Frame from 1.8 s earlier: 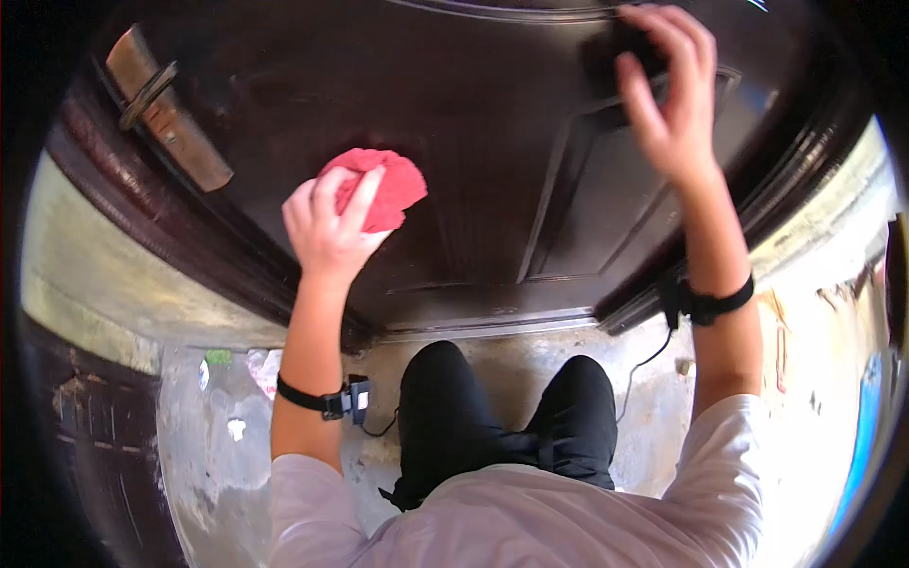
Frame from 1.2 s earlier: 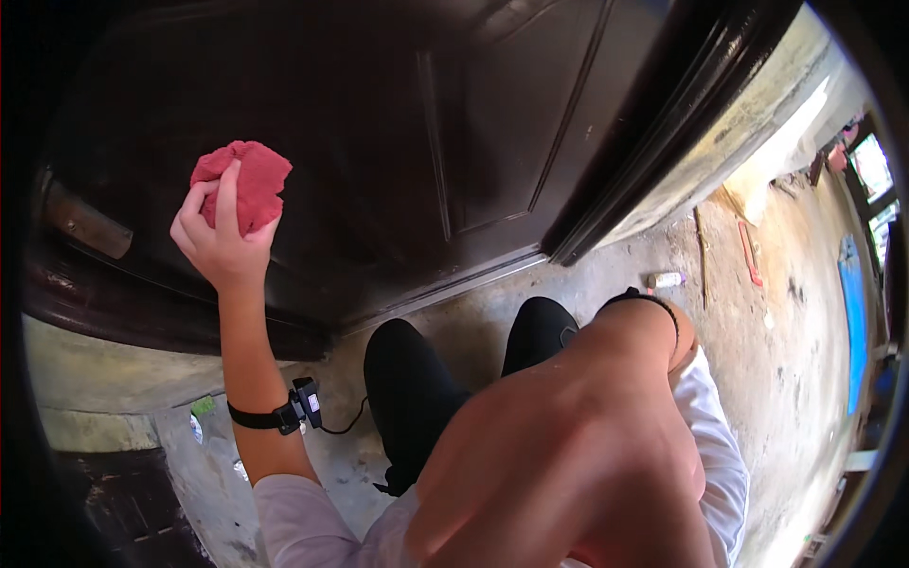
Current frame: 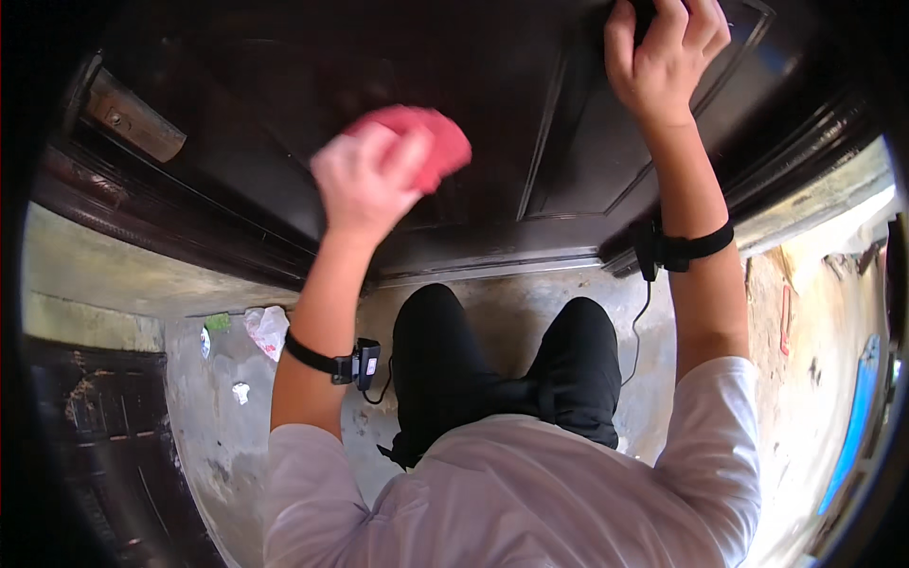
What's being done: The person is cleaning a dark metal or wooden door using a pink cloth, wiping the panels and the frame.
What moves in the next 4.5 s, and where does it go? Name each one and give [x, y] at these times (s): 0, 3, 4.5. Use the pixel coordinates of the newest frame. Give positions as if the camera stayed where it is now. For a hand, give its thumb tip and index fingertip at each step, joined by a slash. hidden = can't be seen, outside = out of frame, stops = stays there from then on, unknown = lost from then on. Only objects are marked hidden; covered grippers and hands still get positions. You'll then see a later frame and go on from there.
pink cloth: [415, 145] [364, 246] [328, 164]
left hand: [407, 171]/[425, 137] [374, 259]/[383, 241] [345, 186]/[312, 154]
right hand: [637, 11]/outside [654, 1]/outside [636, 22]/outside

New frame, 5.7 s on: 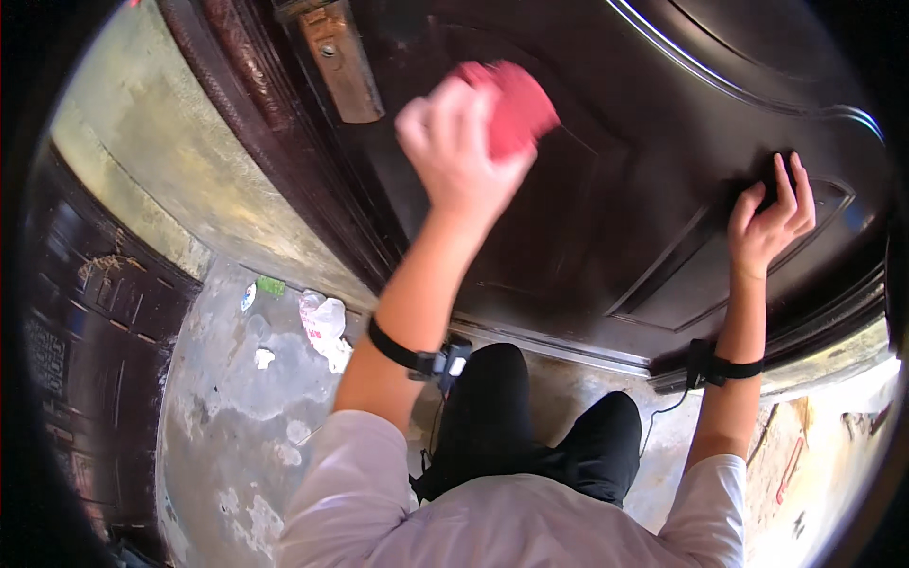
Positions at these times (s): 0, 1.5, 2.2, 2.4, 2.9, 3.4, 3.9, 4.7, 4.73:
pink cloth: [504, 108] [399, 167] [480, 330] [488, 321] [449, 182] [402, 148] [453, 138] [624, 193] [623, 194]
left hand: [514, 137]/[494, 90] [389, 129]/[353, 132] [456, 311]/[444, 321] [461, 300]/[454, 317] [489, 182]/[447, 151] [432, 137]/[385, 113] [490, 147]/[462, 109] [589, 202]/[595, 136] [588, 195]/[597, 137]
right hand: [762, 180]/[779, 153] [773, 185]/[790, 163] [801, 191]/[819, 172] [801, 191]/[823, 180] [779, 183]/[792, 159] [624, 185]/[615, 149] [677, 214]/[669, 176] [569, 262]/[636, 181] [567, 256]/[635, 179]

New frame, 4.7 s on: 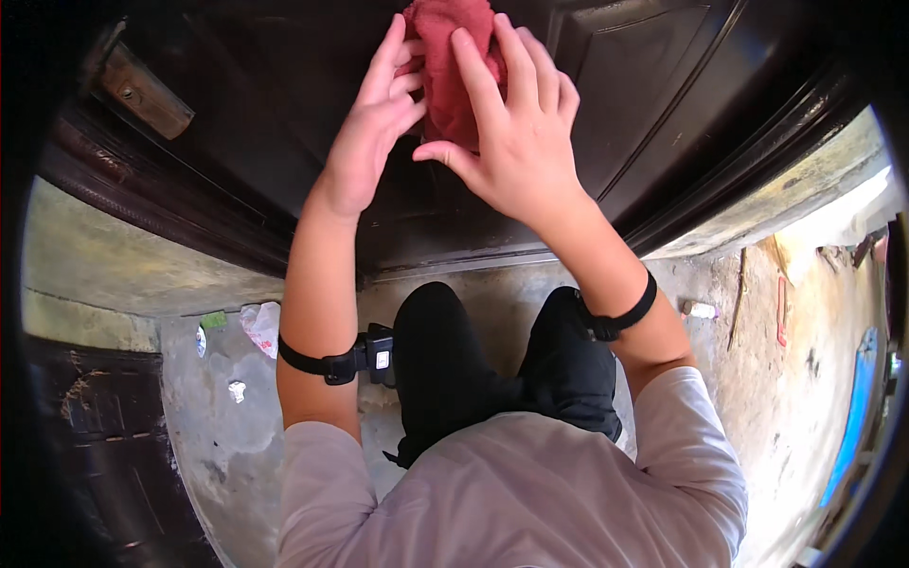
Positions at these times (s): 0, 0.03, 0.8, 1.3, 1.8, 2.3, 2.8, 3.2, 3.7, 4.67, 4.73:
pink cloth: [452, 64] [452, 66] [478, 193] [515, 157] [521, 250] [561, 209] [555, 237] [566, 235] [610, 212] [556, 204] [536, 207]
left hand: [401, 87]/[407, 24] [397, 79]/[411, 25] [388, 150]/[406, 107] [418, 202]/[451, 171] [416, 213]/[436, 184] [465, 229]/[488, 214] [448, 231]/[476, 217] [441, 227]/[471, 217] [478, 244]/[498, 240] [469, 250]/[480, 241] [470, 252]/[477, 241]
right hand: [425, 160]/[455, 44] [423, 156]/[455, 43] [459, 218]/[445, 208] [515, 172]/[504, 161] [515, 267]/[493, 263] [551, 226]/[539, 223] [545, 258]/[535, 255] [555, 253]/[542, 250] [617, 216]/[624, 203] [551, 218]/[549, 210] [521, 226]/[517, 222]

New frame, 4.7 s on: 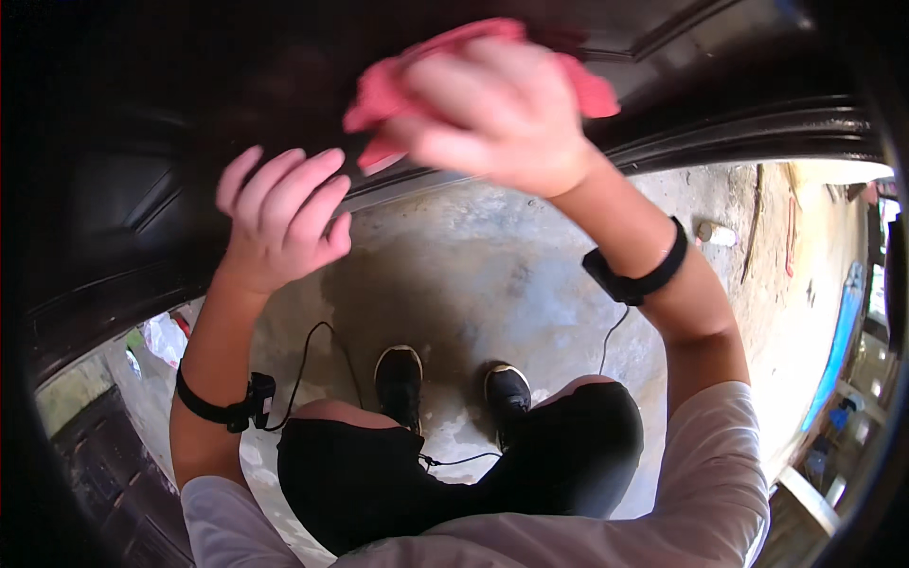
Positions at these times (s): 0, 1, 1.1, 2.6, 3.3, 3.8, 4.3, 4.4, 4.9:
pink cloth: [462, 82] [433, 208] [437, 213] [553, 230] [531, 259] [597, 212] [536, 212] [549, 211] [632, 196]
left hand: [339, 205]/[339, 185] [390, 200]/[394, 150] [393, 207]/[401, 160] [427, 165]/[418, 150] [363, 176]/[323, 181] [498, 164]/[496, 162] [537, 188]/[546, 159] [550, 194]/[562, 149] [568, 203]/[574, 183]
right hand: [430, 131]/[414, 125] [460, 212]/[448, 125] [464, 214]/[447, 139] [700, 304]/[705, 262] [727, 318]/[729, 302] [732, 207]/[736, 200] [639, 177]/[609, 176] [621, 190]/[577, 209] [670, 205]/[685, 133]

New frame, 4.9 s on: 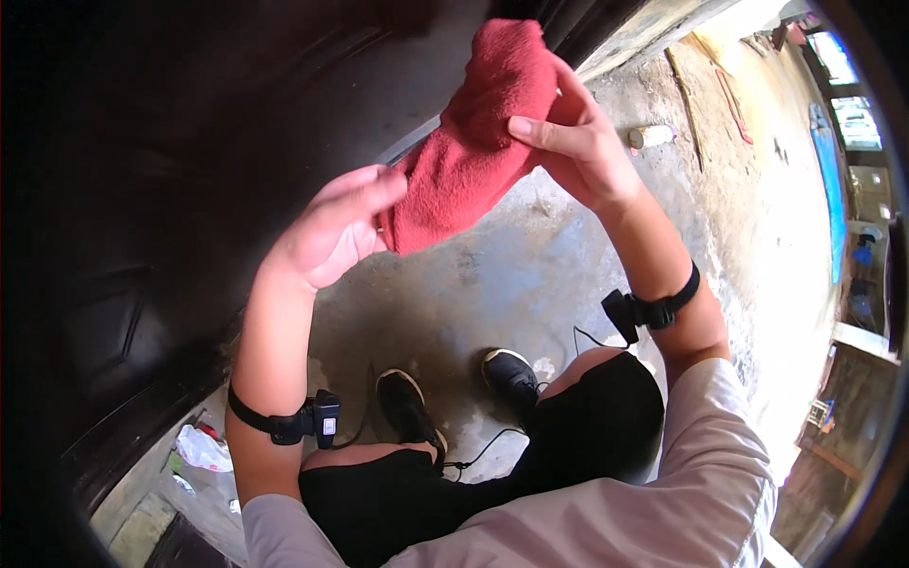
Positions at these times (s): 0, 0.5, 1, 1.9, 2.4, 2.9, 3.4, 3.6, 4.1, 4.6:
pink cloth: [476, 142] [448, 177] [462, 172] [433, 184] [298, 128] [253, 189] [267, 177] [273, 157] [248, 207] [218, 295]
left hand: [405, 184]/[425, 161] [418, 175]/[400, 135] [399, 202]/[398, 144] [380, 221]/[365, 168] [331, 186]/[285, 101] [272, 239]/[240, 153] [242, 222]/[235, 178] [235, 195]/[241, 166] [268, 218]/[285, 185] [237, 309]/[240, 287]
right hand: [515, 128]/[509, 54] [505, 146]/[486, 124] [508, 175]/[508, 133] [477, 185]/[470, 147] [350, 186]/[330, 105] [346, 142]/[318, 147] [299, 213]/[289, 102] [283, 165]/[298, 115] [319, 163]/[299, 102] [420, 109]/[410, 82]

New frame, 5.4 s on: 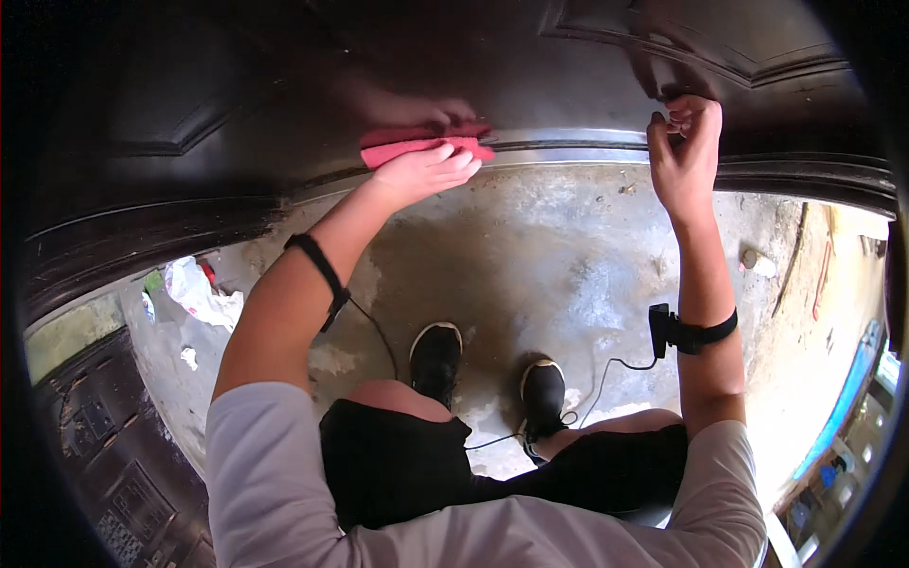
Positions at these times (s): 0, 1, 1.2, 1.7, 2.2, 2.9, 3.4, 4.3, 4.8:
pink cloth: [423, 148] [365, 150] [206, 137] [366, 171] [189, 168] [262, 192] [234, 197] [598, 107] [653, 64]
left hand: [446, 168]/[476, 156] [368, 172]/[400, 159] [210, 143]/[225, 134] [385, 186]/[403, 174] [196, 169]/[207, 165] [272, 212]/[294, 198] [253, 210]/[277, 191] [597, 138]/[634, 136] [653, 109]/[699, 107]
right hand: [661, 121]/[674, 107] [661, 153]/[673, 114] [665, 152]/[671, 113] [662, 146]/[670, 111] [677, 142]/[684, 118] [666, 141]/[673, 112] [665, 137]/[672, 112] [689, 170]/[672, 167] [706, 336]/[692, 329]

